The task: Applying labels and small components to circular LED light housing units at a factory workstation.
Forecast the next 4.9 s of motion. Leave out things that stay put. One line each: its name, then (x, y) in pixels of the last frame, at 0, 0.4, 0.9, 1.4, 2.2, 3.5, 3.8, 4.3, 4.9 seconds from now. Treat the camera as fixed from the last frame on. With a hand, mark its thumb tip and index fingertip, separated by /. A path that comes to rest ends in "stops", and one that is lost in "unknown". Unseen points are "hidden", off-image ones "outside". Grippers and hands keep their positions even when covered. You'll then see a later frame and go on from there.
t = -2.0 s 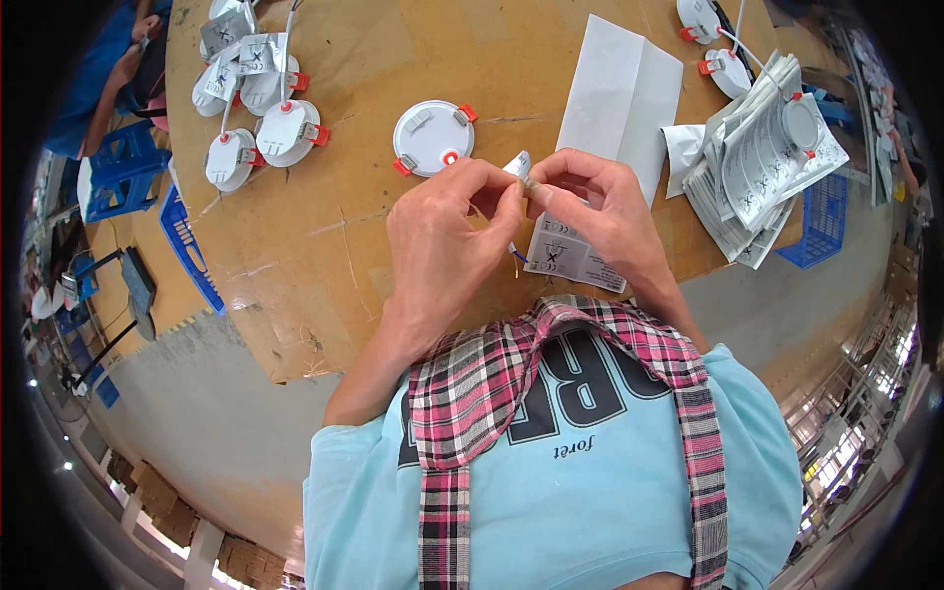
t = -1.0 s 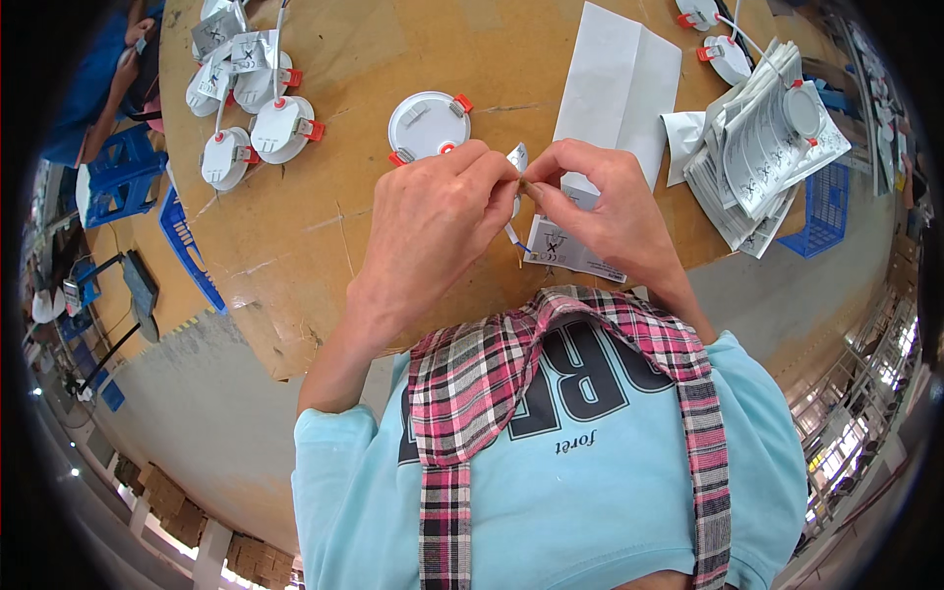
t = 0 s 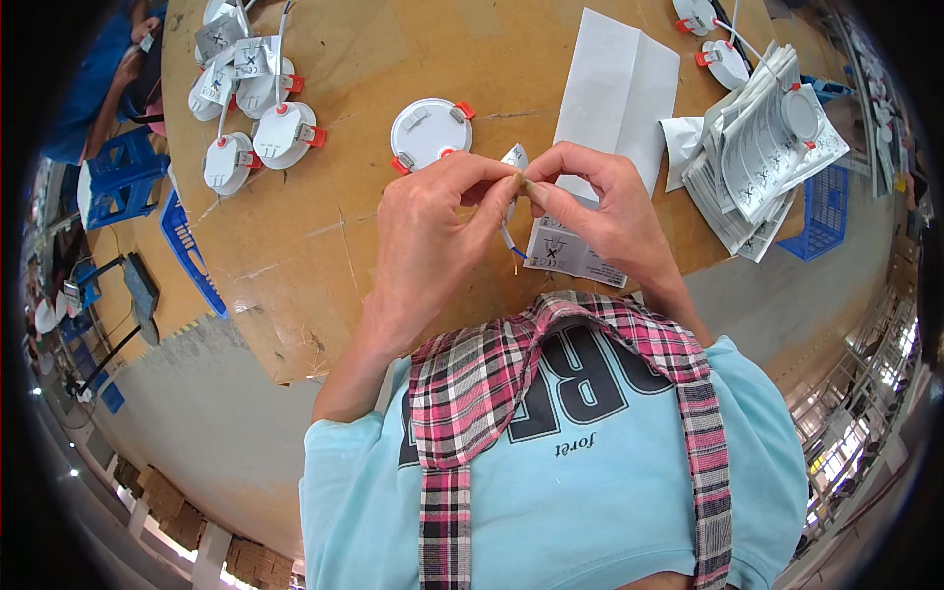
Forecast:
silver printed sticker label: (515, 161) (515, 162) (515, 159) (519, 167) (497, 200) (511, 219) stops
left hand: (504, 184)/(502, 179) (507, 184)/(504, 182) (488, 171)/(504, 167) (511, 168)/(499, 151) (486, 181)/(479, 178) (504, 200)/(489, 184) (504, 209)/(489, 189) (507, 199)/(491, 182) (508, 196)/(492, 183)
right hand: (538, 192)/(525, 186) (536, 193)/(525, 188) (540, 190)/(528, 177) (557, 184)/(545, 176) (534, 161)/(517, 162) (530, 190)/(523, 187) (530, 195)/(525, 191) (534, 191)/(529, 187) (529, 180)/(522, 182)

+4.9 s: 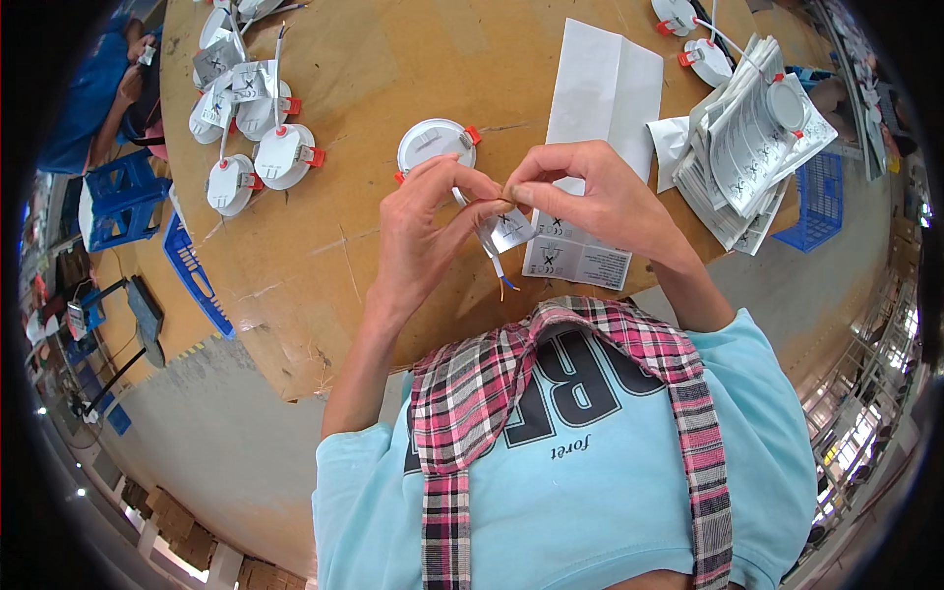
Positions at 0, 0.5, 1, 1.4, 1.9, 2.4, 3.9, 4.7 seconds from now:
silver printed sticker label: (507, 227) (507, 231) (509, 232) (507, 235) (511, 226) (512, 220) (520, 211) (525, 221)
left hand: (502, 207)/(486, 195) (504, 211)/(491, 195) (507, 217)/(494, 197) (503, 213)/(493, 199) (492, 206)/(488, 200) (499, 198)/(491, 192) (510, 204)/(506, 197) (513, 206)/(511, 197)
right hand: (521, 190)/(515, 193) (525, 197)/(517, 198) (532, 202)/(522, 195) (530, 204)/(522, 198) (523, 193)/(516, 201) (518, 183)/(515, 194) (533, 156)/(538, 174) (530, 191)/(537, 206)

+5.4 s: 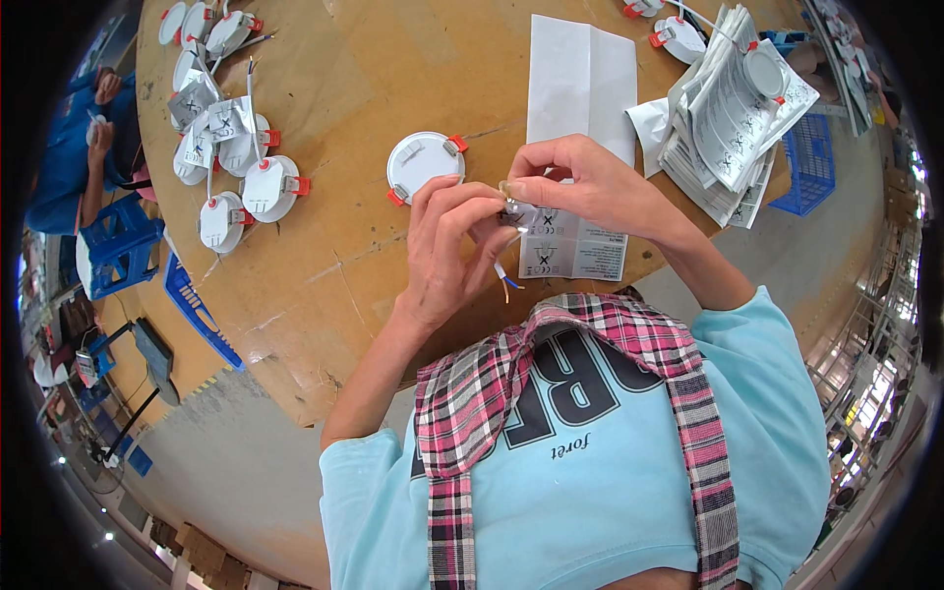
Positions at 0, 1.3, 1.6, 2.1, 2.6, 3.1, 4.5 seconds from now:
round white LED downlight with red clips and cable: (425, 165) (403, 162) (410, 164) (419, 165) (437, 183) (436, 172) hidden
silver printed sticker label: (516, 214) (500, 203) (508, 211) (498, 200) (507, 188) (502, 199) (499, 78)
left hand: (510, 224)/(498, 204) (492, 211)/(486, 210) (497, 214)/(495, 216) (483, 235)/(466, 189) (501, 203)/(494, 160) (489, 244)/(491, 238) (480, 57)/(474, 52)
right hand: (515, 192)/(522, 200) (512, 182)/(513, 196) (510, 193)/(512, 205) (509, 178)/(516, 188) (510, 166)/(519, 177) (515, 158)/(527, 163) (490, 148)/(512, 38)

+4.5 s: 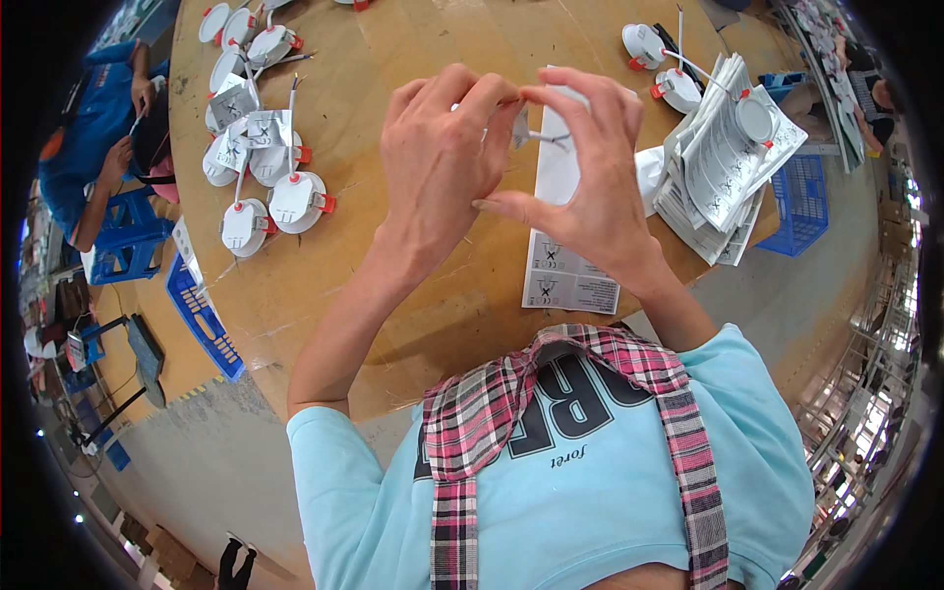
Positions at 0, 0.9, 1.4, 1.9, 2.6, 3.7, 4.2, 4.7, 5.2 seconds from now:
round white LED downlight with red clips and cable: hidden (478, 276) (435, 193) (382, 209) (447, 171) (423, 191) (418, 225) (418, 225) (424, 205)
silver printed sticker label: (521, 125) (480, 215) (461, 205) (418, 198) (485, 149) (519, 192) (514, 217) (513, 225) (542, 175)
left hand: (506, 105)/(501, 101) (466, 247)/(473, 236) (451, 224)/(442, 219) (400, 171)/(389, 169) (369, 197)/(295, 148) (443, 199)/(406, 156) (473, 206)/(455, 206) (459, 220)/(442, 226) (428, 208)/(402, 173)
right hand: (508, 185)/(535, 92) (487, 115)/(489, 121) (490, 131)/(491, 129) (421, 234)/(455, 157) (483, 149)/(483, 131) (532, 194)/(521, 170) (541, 222)/(534, 189) (569, 205)/(562, 181) (589, 172)/(586, 175)

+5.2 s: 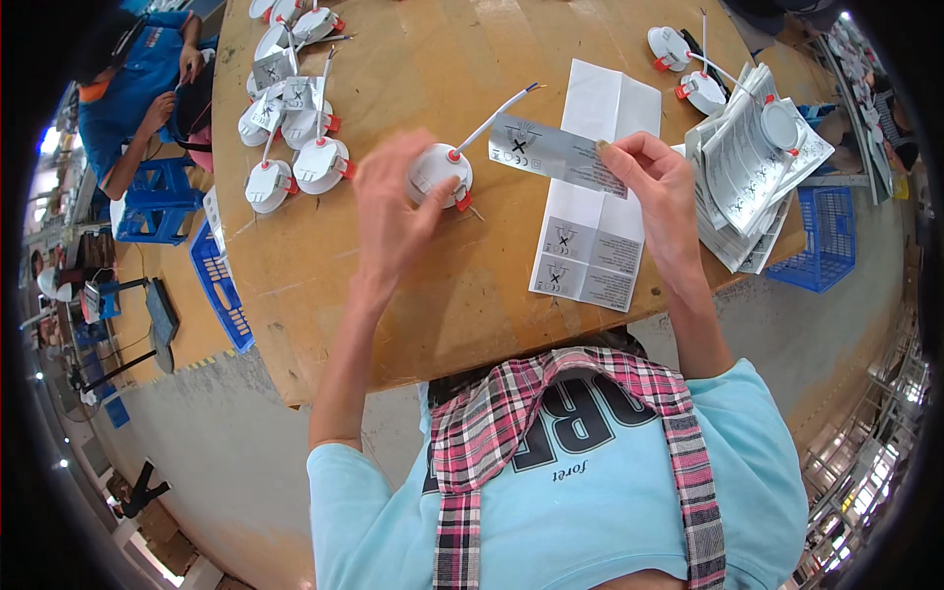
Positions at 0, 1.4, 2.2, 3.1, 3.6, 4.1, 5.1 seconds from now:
round white LED downlight with red clips and cable: (440, 174) (477, 229) (477, 229) (477, 229) (479, 229) (476, 235) (438, 227)
silver printed sticker label: (558, 153) (474, 153) (469, 146) (472, 144) (470, 145) (479, 149) (479, 153)
left hand: (445, 179)/(423, 144) (424, 152)/(433, 152) (421, 143)/(439, 141) (428, 143)/(443, 140) (455, 153)/(447, 138) (463, 156)/(454, 138) (386, 135)/(406, 125)
right hand: (604, 151)/(603, 157) (515, 139)/(516, 136) (508, 130)/(508, 128) (514, 135)/(512, 128) (515, 138)/(510, 128) (484, 131)/(489, 121) (494, 147)/(492, 138)

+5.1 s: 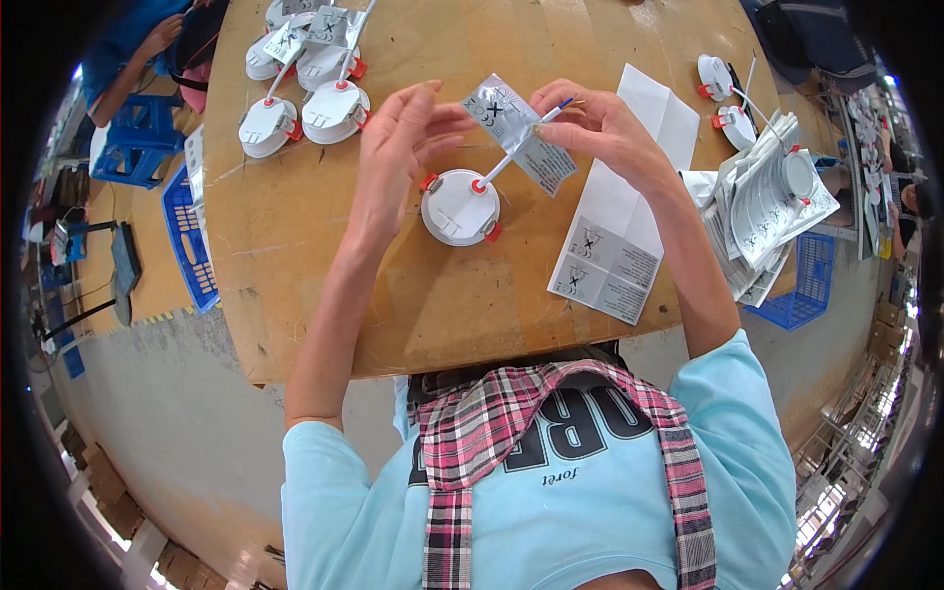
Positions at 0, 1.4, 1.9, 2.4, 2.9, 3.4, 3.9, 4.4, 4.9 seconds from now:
round white LED downlight with red clips and cable: (460, 206) (489, 216) (481, 210) stops
silver printed sticker label: (519, 134) (531, 128) (563, 160) (543, 137) (530, 156) (529, 134) (525, 130) stops
left hand: (425, 91)/(441, 87) (515, 182)/(508, 178) (508, 166)/(498, 164) (513, 171)/(498, 149) (520, 142)/(507, 140) (519, 119)/(512, 122) (507, 112)/(504, 111) stops
right hand: (540, 132)/(535, 122) (539, 134)/(531, 122) (576, 169)/(544, 128) (558, 137)/(555, 96) (554, 156)/(555, 104) (567, 143)/(566, 142) (562, 136)/(556, 126) (562, 137)/(560, 125) (611, 119)/(594, 120)

